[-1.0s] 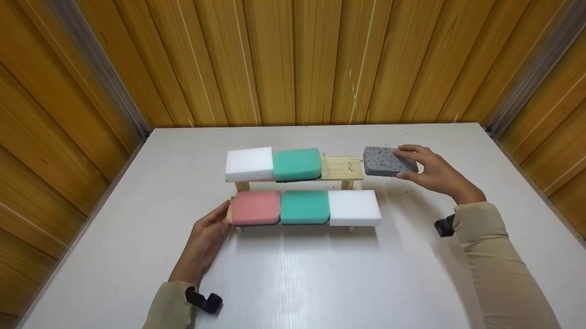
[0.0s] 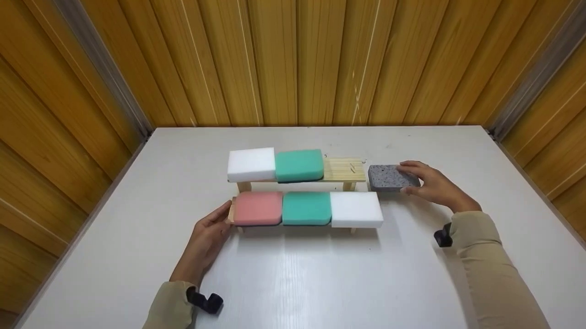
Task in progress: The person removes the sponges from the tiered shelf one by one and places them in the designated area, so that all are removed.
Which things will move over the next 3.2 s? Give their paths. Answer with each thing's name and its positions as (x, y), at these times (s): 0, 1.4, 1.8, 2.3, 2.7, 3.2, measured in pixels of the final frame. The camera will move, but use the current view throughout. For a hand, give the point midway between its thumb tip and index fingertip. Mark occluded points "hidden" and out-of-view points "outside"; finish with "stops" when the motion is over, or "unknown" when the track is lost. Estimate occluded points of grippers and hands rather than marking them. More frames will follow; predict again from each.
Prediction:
right hand: (406, 182) (403, 192) (403, 193) (402, 194) (403, 188) (402, 173)

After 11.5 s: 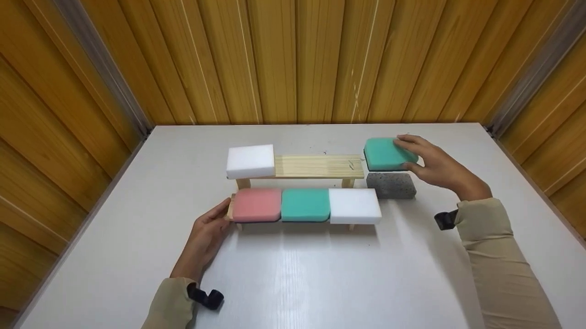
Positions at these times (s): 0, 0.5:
green sponge: (391, 154) (405, 158)
right hand: (403, 157) (417, 162)

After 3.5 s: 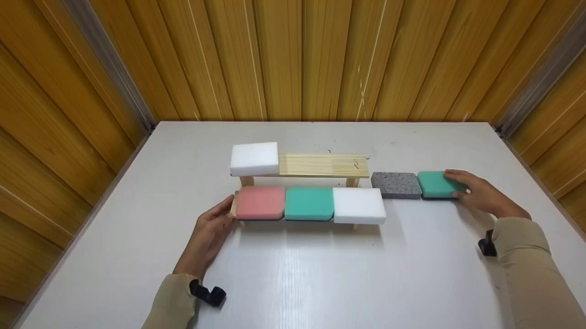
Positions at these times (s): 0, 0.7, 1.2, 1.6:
right hand: (454, 187) (447, 180) (430, 172) (410, 165)

